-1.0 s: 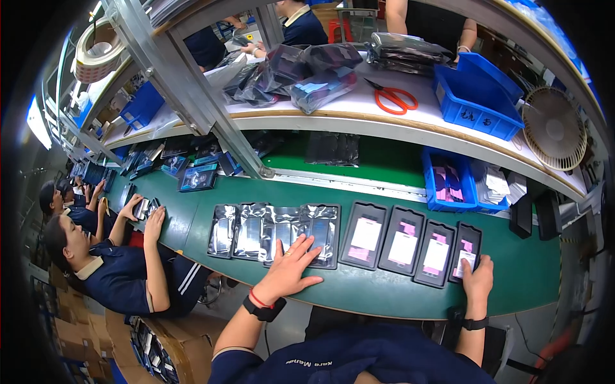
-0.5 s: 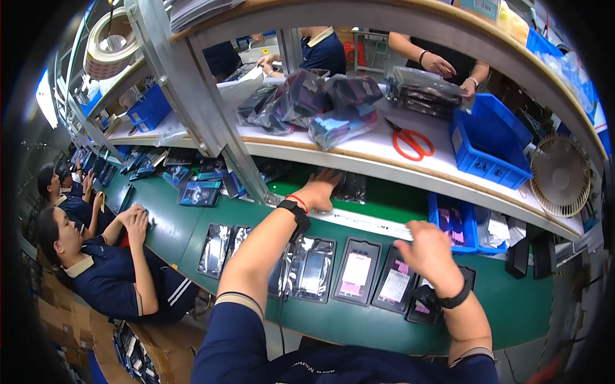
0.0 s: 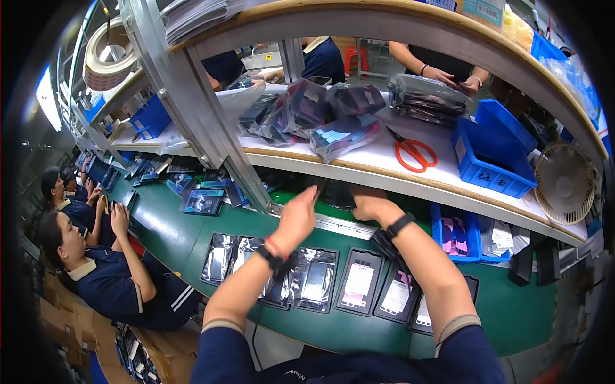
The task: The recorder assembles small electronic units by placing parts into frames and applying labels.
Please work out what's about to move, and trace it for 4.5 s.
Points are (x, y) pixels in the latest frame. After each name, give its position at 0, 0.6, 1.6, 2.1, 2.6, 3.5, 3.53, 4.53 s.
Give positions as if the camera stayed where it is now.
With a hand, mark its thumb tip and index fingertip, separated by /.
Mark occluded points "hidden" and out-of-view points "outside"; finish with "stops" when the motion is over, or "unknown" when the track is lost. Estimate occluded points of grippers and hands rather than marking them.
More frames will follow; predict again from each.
silver anti-static bag on tray: (247, 255) (247, 255) (247, 255) (247, 255) (247, 255) (247, 255) (247, 255) (198, 248)
silver anti-static bag on tray: (279, 283) (279, 283) (279, 283) (279, 283) (279, 283) (279, 283) (279, 283) (219, 265)
silver anti-static bag on tray: (314, 279) (314, 279) (314, 279) (314, 279) (314, 279) (314, 279) (314, 279) (236, 268)
silver anti-static bag with part: (338, 195) (366, 275) (367, 276) (367, 276) (367, 276) (367, 276) (367, 276) (272, 266)
silver anti-static bag with part: hidden hidden (404, 287) (404, 287) (404, 287) (404, 287) (404, 287) (304, 276)
silver anti-static bag with part: hidden hidden (360, 196) (368, 199) (459, 280) (444, 295) (444, 295) (341, 285)
silver anti-static bag with part: hidden hidden hidden (370, 198) (465, 280) (476, 297) (474, 299) (376, 290)
silver anti-static bag with part: hidden hidden hidden (370, 198) (467, 279) (494, 305) (495, 305) (409, 284)
left hand: (316, 207)/(321, 193) (362, 320)/(365, 286) (347, 201)/(354, 184) (358, 203)/(369, 189) (436, 314)/(462, 299) (462, 337)/(471, 305) (460, 337)/(470, 308) (364, 326)/(374, 304)
right hand: (356, 212)/(355, 199) (348, 206)/(341, 196) (366, 179)/(366, 181) (373, 184)/(371, 182) (466, 300)/(479, 281) (502, 301)/(500, 298) (500, 303)/(498, 300) (413, 278)/(409, 271)

